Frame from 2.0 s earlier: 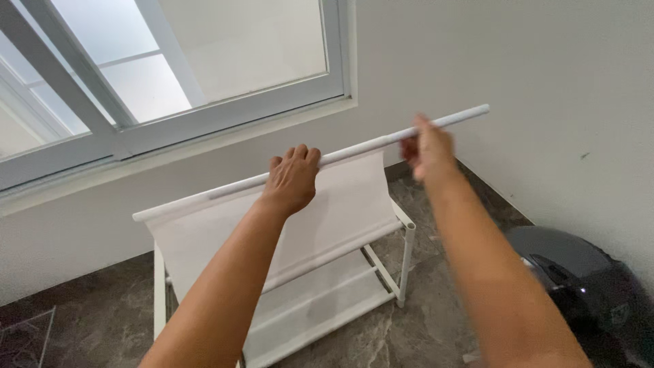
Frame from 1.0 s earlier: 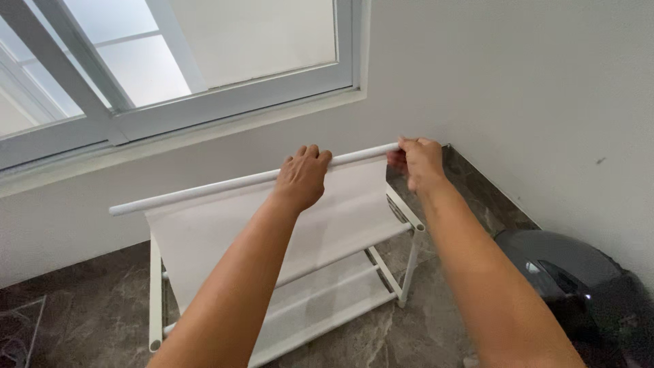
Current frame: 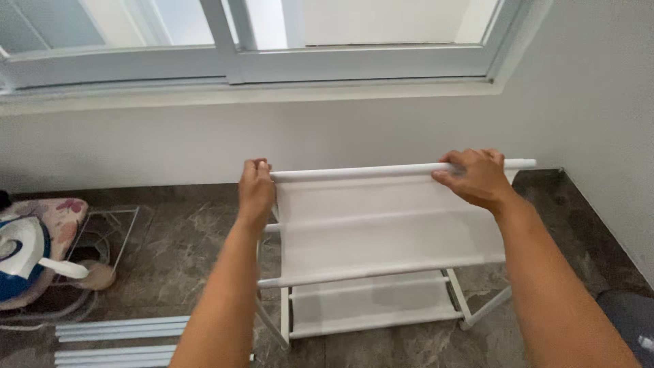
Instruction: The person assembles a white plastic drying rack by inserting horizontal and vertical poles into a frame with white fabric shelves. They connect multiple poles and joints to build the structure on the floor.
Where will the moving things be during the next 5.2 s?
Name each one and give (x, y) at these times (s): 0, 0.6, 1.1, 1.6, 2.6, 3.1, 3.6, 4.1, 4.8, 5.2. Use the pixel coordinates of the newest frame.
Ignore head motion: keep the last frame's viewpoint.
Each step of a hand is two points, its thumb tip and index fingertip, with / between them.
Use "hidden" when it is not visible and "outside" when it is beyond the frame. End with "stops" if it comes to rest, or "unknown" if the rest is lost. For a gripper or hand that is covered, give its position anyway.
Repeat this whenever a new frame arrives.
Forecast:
white horizontal shelf pole: (393, 170) (382, 174) (384, 176) (382, 177) (383, 177) (371, 181) (358, 179) (356, 177) (354, 181) (351, 181)
white rack with fabric shelves: (383, 256) (384, 250) (395, 246) (390, 248) (390, 249) (377, 253) (356, 249) (360, 244) (358, 247) (354, 249)
left hand: (262, 167)/(268, 167) (264, 164)/(265, 166) (264, 189)/(259, 178) (256, 184)/(263, 178) (259, 184)/(258, 175) (351, 183)/(355, 160) (470, 175)/(467, 163) (458, 172)/(466, 160) (458, 175)/(458, 162) (455, 178)/(456, 164)
right hand: (436, 177)/(440, 170) (340, 184)/(337, 171) (338, 186)/(337, 183) (330, 183)/(331, 182) (331, 185)/(331, 183) (373, 171)/(367, 165) (476, 186)/(488, 165) (481, 184)/(482, 161) (482, 187)/(478, 163) (483, 188)/(475, 167)

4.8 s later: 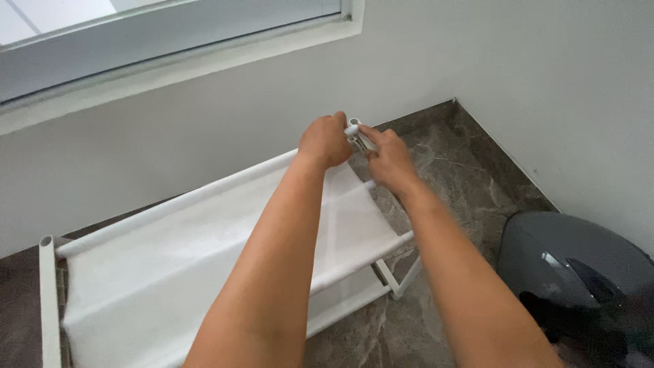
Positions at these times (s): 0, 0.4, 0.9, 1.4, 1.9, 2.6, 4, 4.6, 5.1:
white horizontal shelf pole: (213, 189) (210, 191) (206, 192) (210, 193) (206, 193) (206, 194) (206, 194) (244, 172) (242, 165)
white rack with fabric shelves: (237, 276) (238, 276) (236, 278) (240, 279) (236, 278) (238, 261) (231, 264) (292, 236) (281, 234)
left hand: (344, 143)/(342, 127) (342, 148)/(341, 130) (340, 149)/(339, 134) (340, 142)/(345, 130) (342, 146)/(347, 131) (398, 243)/(398, 224) (396, 251)/(406, 229) (54, 279)/(82, 290) (28, 293)/(77, 282)
right hand: (369, 155)/(359, 126) (372, 155)/(359, 130) (369, 154)/(367, 131) (371, 154)/(367, 131) (366, 157)/(363, 133) (405, 204)/(400, 198) (413, 220)/(399, 222) (402, 153)/(399, 161) (393, 163)/(398, 173)

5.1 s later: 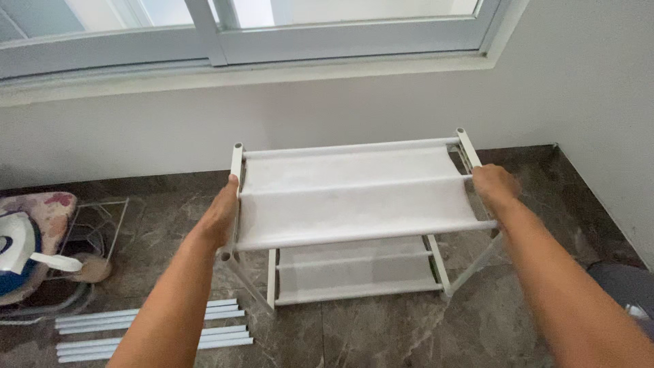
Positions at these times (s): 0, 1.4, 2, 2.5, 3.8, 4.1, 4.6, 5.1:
white rack with fabric shelves: (358, 217) (379, 206) stops
long white pole: (146, 311) (146, 311) (146, 311) (146, 311) (151, 320) (38, 315) (217, 115) (211, 124)
long white pole: (147, 317) (147, 317) (147, 317) (147, 317) (151, 334) (18, 329) (61, 170) (94, 170)
left hand: (233, 179)/(244, 189) (267, 193)/(260, 180) (134, 285)/(140, 274) (152, 334)/(159, 327) (175, 340)/(183, 340) (114, 314)/(128, 309) (71, 172)/(78, 159) (113, 174)/(117, 163)
right hand: (478, 170)/(479, 182) (389, 184)/(392, 163) (176, 274)/(174, 272) (211, 309)/(210, 305) (231, 317)/(224, 311) (187, 320)/(185, 312) (221, 184)/(223, 175) (221, 206)/(222, 199)

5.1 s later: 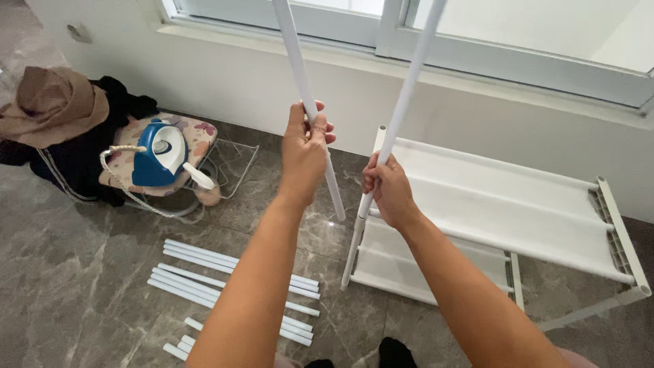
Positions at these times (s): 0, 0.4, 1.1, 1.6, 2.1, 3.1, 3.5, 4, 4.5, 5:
long white pole: (405, 97) (395, 99) (406, 69) (416, 48) stops
long white pole: (309, 107) (314, 109) (315, 88) outside outside outside outside outside outside outside
left hand: (322, 116)/(325, 107) (326, 121)/(329, 113) (333, 116)/(336, 109) outside (622, 268)/(624, 242) (581, 292)/(597, 265) (580, 293)/(603, 268) (585, 291)/(603, 267) (517, 202)/(517, 200) (250, 258)/(250, 258)
right hand: (369, 171)/(373, 165) (360, 163)/(365, 180) (356, 181)/(360, 194) (597, 163)/(593, 118) outside outside outside outside (533, 185)/(533, 180) (265, 252)/(262, 249)

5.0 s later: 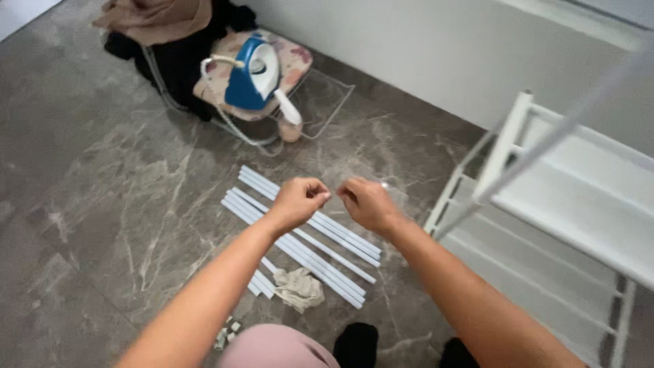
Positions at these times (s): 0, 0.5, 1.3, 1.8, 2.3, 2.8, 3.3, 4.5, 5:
long white pole: (311, 209) (311, 209) (297, 195) (314, 8) outside outside outside outside outside
long white pole: (310, 214) (310, 214) (297, 208) (281, 11) outside outside outside outside hidden
left hand: (329, 195)/(327, 196) (305, 216)/(306, 217) (299, 224)/(299, 223) (354, 131)/(363, 126) outside (551, 13)/(543, 17) (503, 85)/(490, 87) outside unknown
right hand: (345, 194)/(342, 191) (335, 232)/(340, 225) (339, 237)/(338, 226) (376, 186)/(380, 175) outside (595, 35)/(589, 43) (541, 45)/(548, 60) outside/(647, 9) outside

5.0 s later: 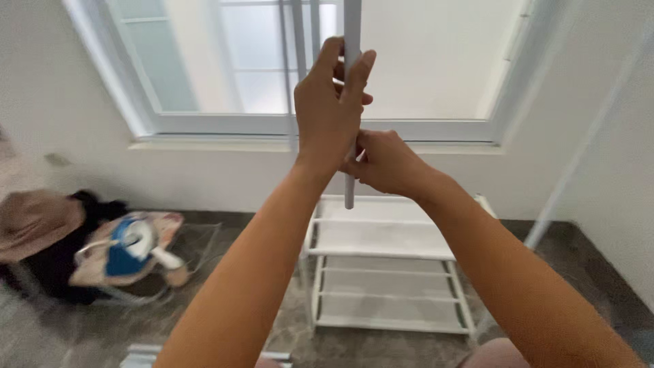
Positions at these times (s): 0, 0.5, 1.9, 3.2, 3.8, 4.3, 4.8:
long white pole: (352, 87) (497, 92) (515, 131) (505, 132) (506, 113) hidden hidden
left hand: (372, 55)/(361, 55) (498, 117)/(494, 103) (438, 208)/(449, 197) (438, 208)/(448, 196) (458, 165)/(462, 158) (337, 144)/(339, 139) (144, 315)/(150, 311)
right hand: (335, 163)/(347, 159) (528, 139)/(529, 137) (489, 157)/(491, 160) (480, 165)/(483, 165) (575, 140)/(567, 144) (344, 138)/(340, 135) (161, 304)/(157, 300)

